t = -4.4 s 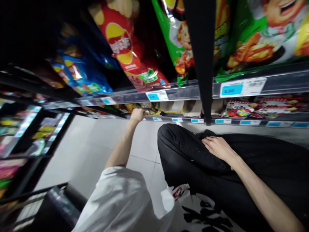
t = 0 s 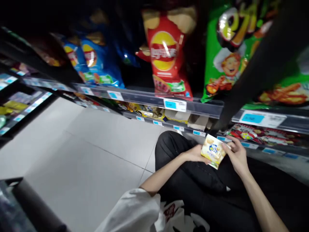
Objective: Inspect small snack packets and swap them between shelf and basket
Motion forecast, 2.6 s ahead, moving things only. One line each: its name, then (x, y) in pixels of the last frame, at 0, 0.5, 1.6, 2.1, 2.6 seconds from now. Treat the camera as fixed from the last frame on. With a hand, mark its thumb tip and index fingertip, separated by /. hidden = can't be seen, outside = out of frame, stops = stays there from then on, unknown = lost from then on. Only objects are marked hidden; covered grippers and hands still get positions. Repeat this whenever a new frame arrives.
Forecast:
left hand: (212, 166)/(214, 156) (214, 162)/(211, 150) (216, 169)/(216, 154) stops
right hand: (221, 145)/(223, 138) (228, 145)/(227, 143) (224, 147)/(221, 147) (228, 144)/(222, 147) (228, 144)/(221, 147)

